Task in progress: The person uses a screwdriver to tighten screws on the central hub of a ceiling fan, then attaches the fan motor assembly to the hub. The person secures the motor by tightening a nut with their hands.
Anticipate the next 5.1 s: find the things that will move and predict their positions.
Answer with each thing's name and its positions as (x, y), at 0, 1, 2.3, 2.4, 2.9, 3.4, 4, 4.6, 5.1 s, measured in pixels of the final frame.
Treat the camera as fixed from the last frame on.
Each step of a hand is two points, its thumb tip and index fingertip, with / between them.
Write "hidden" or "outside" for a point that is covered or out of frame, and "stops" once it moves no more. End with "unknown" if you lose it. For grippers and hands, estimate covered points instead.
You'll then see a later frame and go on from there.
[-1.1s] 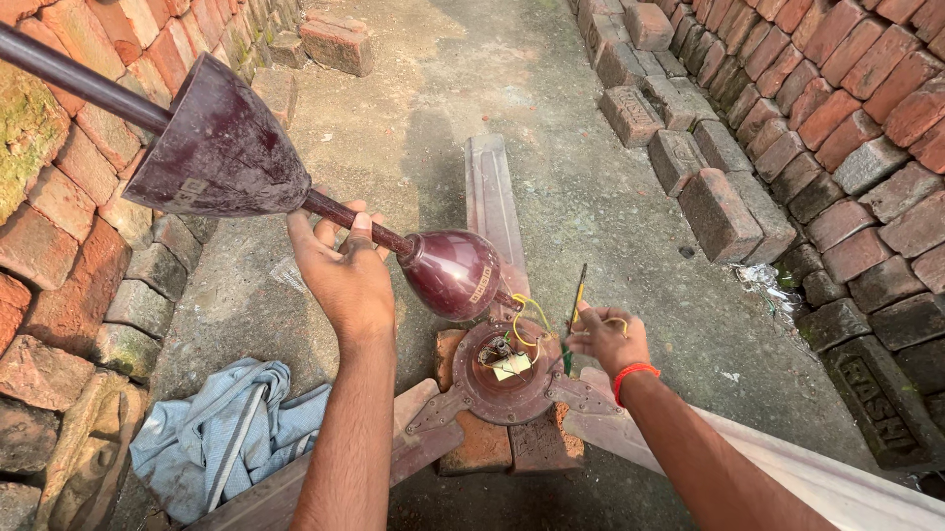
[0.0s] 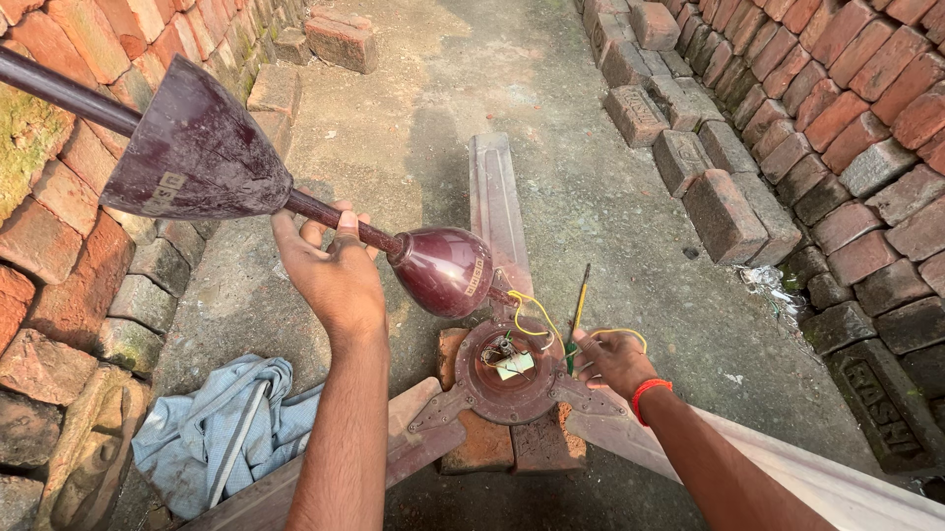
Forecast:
maroon fan downrod with two canopy cups: (313, 208) (334, 238) (344, 204) (343, 199) (370, 192) (426, 181) (440, 174) (464, 185) (474, 181)
yellow electrical wire: (558, 333) (575, 320) (545, 333) (545, 333) (545, 335) (544, 337) (546, 336) (554, 333) (566, 336)
left hand: (350, 220)/(290, 193) (374, 250)/(332, 230) (368, 221)/(327, 186) (369, 219)/(325, 181) (392, 212)/(359, 168) (444, 204)/(416, 152) (461, 199)/(444, 171) (493, 209)/(470, 200) (498, 204)/(480, 193)
right hand: (575, 334)/(577, 347) (565, 334)/(569, 330) (559, 342)/(550, 327) (559, 341)/(550, 330) (562, 346)/(550, 334) (561, 348)/(550, 335) (558, 347)/(549, 334) (559, 334)/(550, 328) (564, 341)/(571, 327)

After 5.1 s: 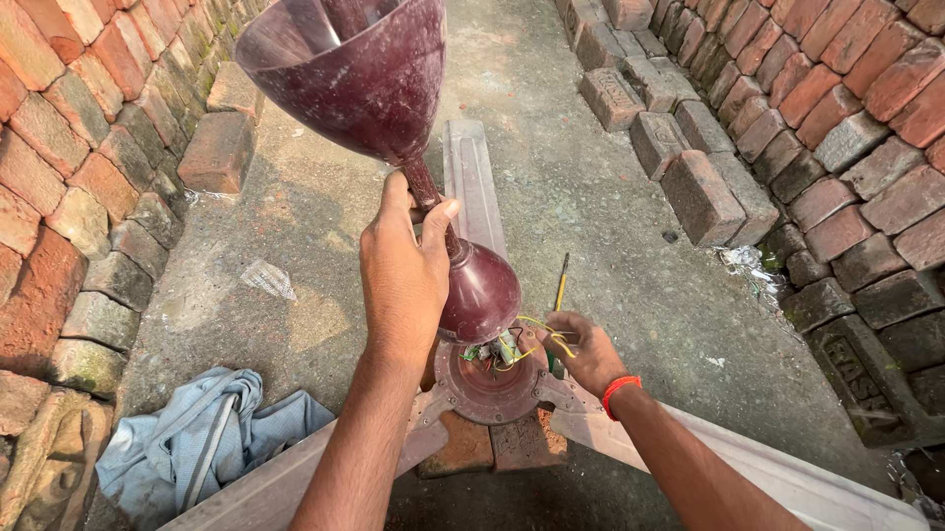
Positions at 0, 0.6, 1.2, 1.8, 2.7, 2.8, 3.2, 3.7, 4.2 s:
maroon fan downrod with two canopy cups: (421, 183) (445, 172) (506, 178) (501, 181) (494, 184) (495, 185) (498, 186) (466, 179) (427, 185)
yellow electrical wire: (543, 332) (533, 326) (549, 342) (547, 338) (573, 363) (573, 363) (573, 363) (573, 363) (556, 362)
left hand: (448, 205)/(429, 195) (472, 194)/(451, 179) (523, 208)/(510, 169) (520, 206)/(491, 162) (493, 215)/(488, 165) (496, 215)/(491, 165) (506, 212)/(498, 191) (498, 280)/(455, 226) (468, 294)/(431, 232)
right hand: (540, 338)/(548, 323) (545, 344)/(551, 328) (540, 350)/(531, 326) (548, 342)/(534, 315) (490, 182)/(479, 178) (490, 184)/(479, 180) (521, 239)/(516, 206) (560, 385)/(536, 360) (527, 405)/(517, 385)

